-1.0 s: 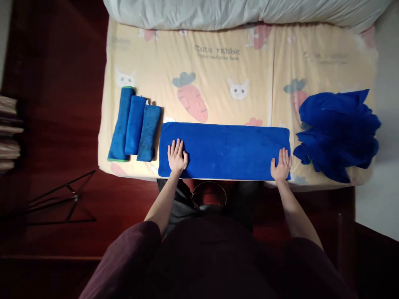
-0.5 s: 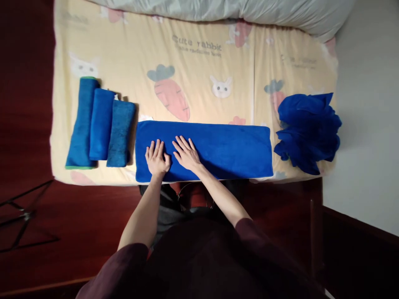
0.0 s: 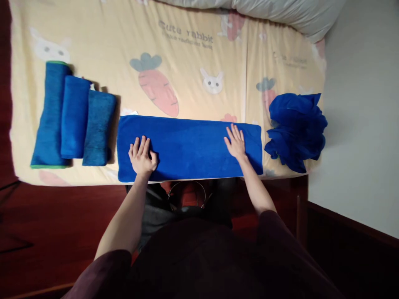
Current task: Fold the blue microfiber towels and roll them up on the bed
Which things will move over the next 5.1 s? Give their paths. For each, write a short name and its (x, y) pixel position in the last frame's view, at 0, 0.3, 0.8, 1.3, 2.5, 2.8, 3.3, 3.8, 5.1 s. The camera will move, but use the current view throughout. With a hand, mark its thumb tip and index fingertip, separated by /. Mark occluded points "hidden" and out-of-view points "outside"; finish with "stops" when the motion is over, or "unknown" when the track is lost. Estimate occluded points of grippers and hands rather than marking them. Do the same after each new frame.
blue microfiber towel: (193, 149) (193, 149) (193, 149) (193, 149) (193, 149) (193, 149) (200, 151) (201, 150) (209, 173)
left hand: (155, 153)/(150, 139) (156, 153)/(150, 139) (152, 153)/(150, 139) (148, 200)/(146, 190) (167, 185)/(173, 178) (196, 145)/(200, 140) (204, 123)/(209, 118) (207, 120)/(207, 118) (199, 119)/(203, 114)
right hand: (226, 138)/(227, 127) (251, 133)/(255, 124) (259, 166)/(263, 157) (211, 200)/(212, 193) (198, 178)/(197, 179) (201, 178)/(198, 176) (200, 178)/(197, 173) unknown

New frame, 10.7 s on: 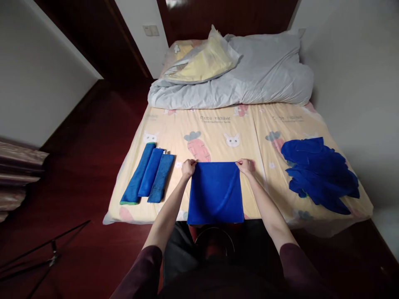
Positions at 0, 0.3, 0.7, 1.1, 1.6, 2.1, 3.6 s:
left hand: (195, 163)/(196, 162) (197, 165)/(198, 163) (207, 165)/(206, 158) (204, 168)/(201, 159) (189, 224)/(190, 212) (190, 213)/(188, 209) (190, 222)/(190, 216)
right hand: (236, 163)/(236, 163) (235, 166)/(236, 165) (220, 168)/(220, 160) (229, 167)/(231, 159) (241, 214)/(242, 205) (240, 212)/(242, 207) (248, 219)/(246, 214)

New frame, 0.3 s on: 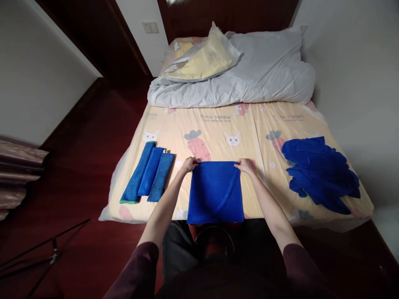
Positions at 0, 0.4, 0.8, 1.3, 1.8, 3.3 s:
left hand: (197, 164)/(198, 162) (207, 164)/(206, 157) (204, 167)/(201, 158) (189, 223)/(190, 212) (190, 212)/(188, 208) (189, 221)/(190, 215)
right hand: (235, 165)/(236, 164) (220, 167)/(220, 159) (230, 166)/(231, 158) (241, 213)/(242, 204) (240, 211)/(242, 206) (248, 219)/(246, 213)

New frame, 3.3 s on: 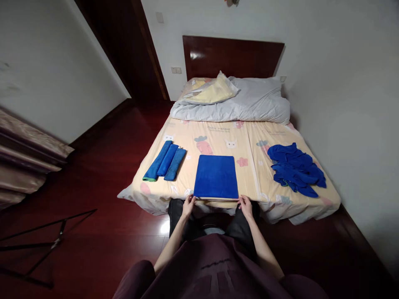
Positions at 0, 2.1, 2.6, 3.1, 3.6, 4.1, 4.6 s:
left hand: (195, 197)/(194, 195) (198, 184)/(196, 185) (195, 188)/(195, 190) (194, 188)/(195, 191) (194, 188)/(195, 191) (196, 190)/(194, 186) (199, 198)/(201, 189)

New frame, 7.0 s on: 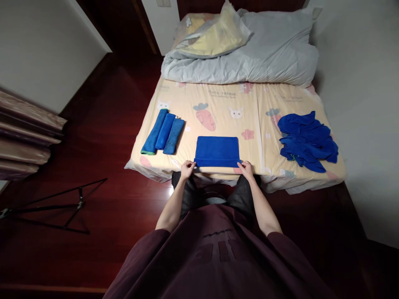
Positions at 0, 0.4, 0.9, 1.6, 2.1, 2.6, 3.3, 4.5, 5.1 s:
left hand: (195, 162)/(194, 166) (195, 164)/(193, 167) (195, 164)/(193, 163) (197, 166)/(197, 159) (197, 167)/(198, 158) (195, 162)/(197, 159) stops
right hand: (238, 162)/(242, 169) (237, 163)/(241, 169) (237, 164)/(240, 169) (238, 167)/(235, 161) (237, 168)/(235, 160) (239, 165)/(237, 160) (238, 159)/(242, 164) (238, 158)/(241, 165) (237, 158)/(238, 163)

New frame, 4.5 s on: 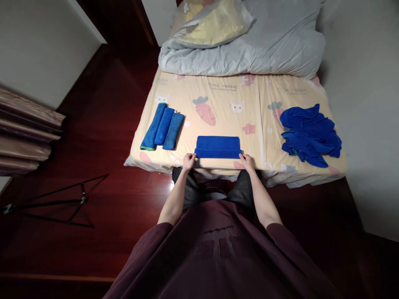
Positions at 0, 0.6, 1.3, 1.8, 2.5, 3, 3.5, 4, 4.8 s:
blue microfiber towel: (218, 147) (218, 147) (218, 147) (218, 145) (218, 155) stops
left hand: (195, 154)/(195, 158) (197, 154)/(196, 157) (201, 161)/(204, 149) (200, 152)/(204, 147) (197, 159)/(197, 157) (197, 155)/(196, 158) (196, 154)/(195, 159) (195, 153)/(195, 157) (214, 164)/(216, 154)
right hand: (239, 153)/(242, 160) (238, 153)/(239, 158) (237, 162)/(237, 152) (238, 154)/(235, 148) (236, 161)/(237, 160) (236, 156)/(237, 160) (237, 156)/(238, 160) (236, 156)/(239, 162) (217, 164)/(214, 154)

